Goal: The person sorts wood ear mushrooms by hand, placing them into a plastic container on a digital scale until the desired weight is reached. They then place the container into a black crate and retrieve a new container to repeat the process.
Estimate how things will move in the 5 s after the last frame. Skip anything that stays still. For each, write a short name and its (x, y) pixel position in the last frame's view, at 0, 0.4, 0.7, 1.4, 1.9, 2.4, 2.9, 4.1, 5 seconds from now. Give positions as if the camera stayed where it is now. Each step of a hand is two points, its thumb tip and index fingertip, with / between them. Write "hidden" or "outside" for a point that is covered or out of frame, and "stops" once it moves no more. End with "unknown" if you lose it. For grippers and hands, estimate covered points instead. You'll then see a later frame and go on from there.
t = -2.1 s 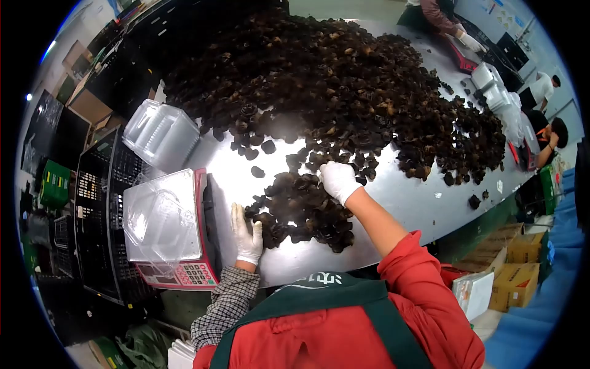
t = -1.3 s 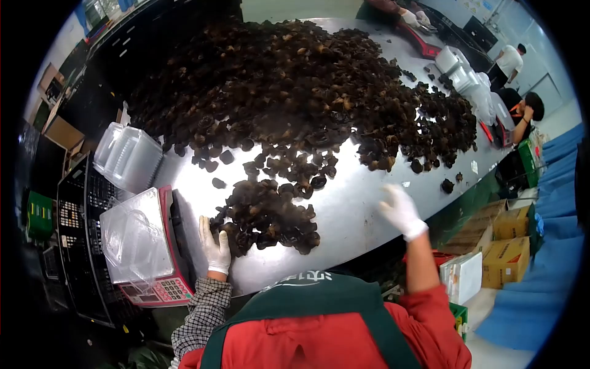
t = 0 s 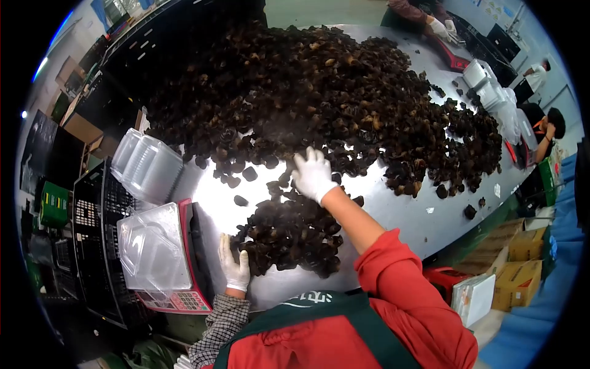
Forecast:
handful of wood ear mushrooms: (290, 240) (290, 240) (288, 241) (290, 239) (296, 252) (297, 259) (293, 250) (148, 261) (140, 280)
left hand: (246, 251)/(226, 236) (247, 252)/(227, 235) (247, 252)/(227, 235) (267, 267)/(240, 240) (276, 299)/(250, 269) (282, 296)/(280, 259) (287, 261)/(288, 239) (159, 281)/(132, 258) (112, 305)/(113, 299)
right hand: (296, 168)/(301, 156) (332, 155)/(341, 142) (311, 229)/(316, 210) (281, 249)/(286, 222) (330, 280)/(341, 255) (307, 295)/(311, 261) (298, 271)/(293, 247) (145, 256)/(139, 236) (187, 252)/(181, 235)

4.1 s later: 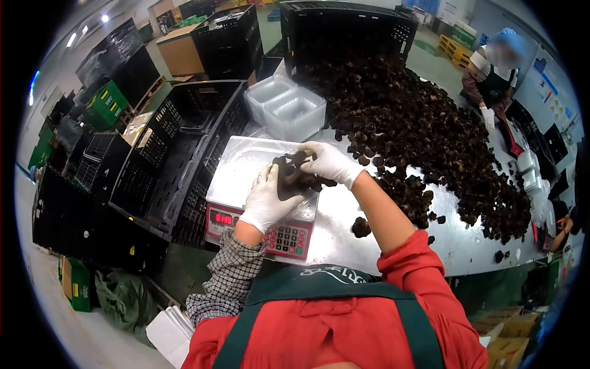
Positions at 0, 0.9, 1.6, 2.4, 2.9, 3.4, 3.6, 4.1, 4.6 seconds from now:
clear plastic clamshell container: (273, 175) (273, 175) (273, 175) (271, 182) (288, 188) (269, 152) (239, 113) (172, 143) (184, 145)
handful of wood ear mushrooms: (295, 175) (282, 186) (282, 186) (282, 186) (283, 186) (263, 152) (237, 116) (173, 143) hidden
left hand: (298, 197)/(274, 165) (188, 202)/(192, 198) (208, 193)/(209, 186) (221, 184)/(240, 171) (263, 217)/(261, 215) (229, 187)/(227, 182) (186, 163)/(189, 144) (166, 142)/(171, 143) (188, 147)/(193, 153)
right hand: (303, 167)/(298, 150) (343, 185)/(343, 169) (337, 162)/(333, 158) (344, 123)/(332, 131) (323, 191)/(323, 192) (310, 168)/(314, 165) (286, 142)/(292, 137) (358, 166)/(357, 162) (410, 218)/(408, 217)

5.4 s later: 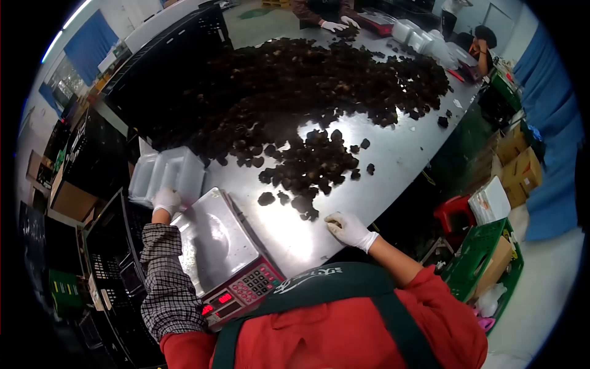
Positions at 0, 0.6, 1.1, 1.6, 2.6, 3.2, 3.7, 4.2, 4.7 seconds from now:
clear plastic clamshell container: (168, 175) (196, 250) (203, 252) stops
handful of wood ear mushrooms: (310, 166) (310, 166) (310, 166) (310, 166) (318, 195) (324, 193) stops
left hand: (176, 192)/(174, 193) (226, 266)/(218, 274) (332, 229)/(298, 205) (314, 208)/(271, 196) (325, 200)/(295, 182) (302, 198)/(272, 194) (301, 199)/(274, 193) (296, 200)/(272, 196) (296, 201)/(272, 198)
right hand: (329, 224)/(327, 219) (358, 166)/(361, 149) (329, 222)/(316, 202) (300, 145)/(295, 127) (312, 182)/(304, 175) (297, 139)/(296, 137) (420, 131)/(421, 130) (304, 141)/(297, 141) (430, 138)/(429, 138)

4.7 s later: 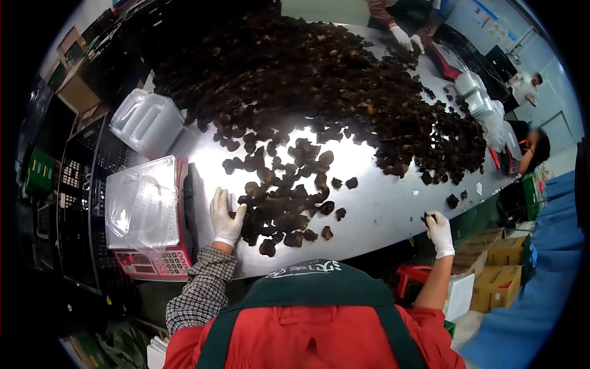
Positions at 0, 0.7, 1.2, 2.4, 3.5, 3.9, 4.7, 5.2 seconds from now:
right hand: (426, 217)/(425, 215) (343, 217)/(342, 210) (358, 203)/(355, 204) (344, 190)/(340, 177) (298, 174)/(287, 164) (317, 172)/(308, 162) (327, 157)/(325, 153) (307, 185)/(309, 172)

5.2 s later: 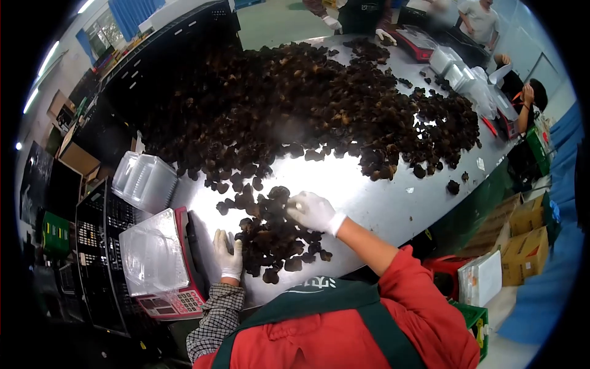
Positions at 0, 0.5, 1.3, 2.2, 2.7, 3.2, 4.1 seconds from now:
handful of wood ear mushrooms: (275, 242) (264, 248) (270, 243) (276, 244) (273, 247) (284, 263) (162, 238)
left hand: (239, 241)/(223, 231) (249, 250)/(232, 233) (272, 280)/(241, 247) (280, 286)/(252, 253) (281, 284)/(256, 246) (283, 280)/(275, 252) (153, 262)/(143, 240)
right hand: (290, 213)/(291, 199) (264, 252)/(263, 228) (302, 252)/(304, 216) (317, 270)/(319, 232) (306, 276)/(295, 242) (294, 277)/(278, 256) (160, 260)/(140, 240)

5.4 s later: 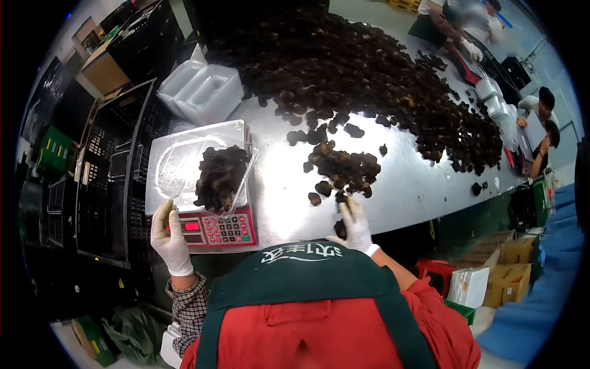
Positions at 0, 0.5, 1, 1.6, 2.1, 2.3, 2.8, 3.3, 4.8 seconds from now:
left hand: (173, 212)/(169, 201) (169, 232)/(165, 221) (150, 258)/(148, 250) (145, 245)/(144, 237) (153, 229)/(153, 220) (156, 230)/(157, 222) (144, 250)/(142, 242) (146, 213)/(153, 204) (122, 233)/(136, 216)
right hand: (331, 236)/(343, 203) (332, 190)/(333, 181) (201, 177)/(196, 165) (307, 118)/(307, 112) (354, 149)/(356, 142) (324, 162)/(322, 155) (330, 160)/(327, 155) (327, 153)/(330, 136) (329, 131)/(324, 137)

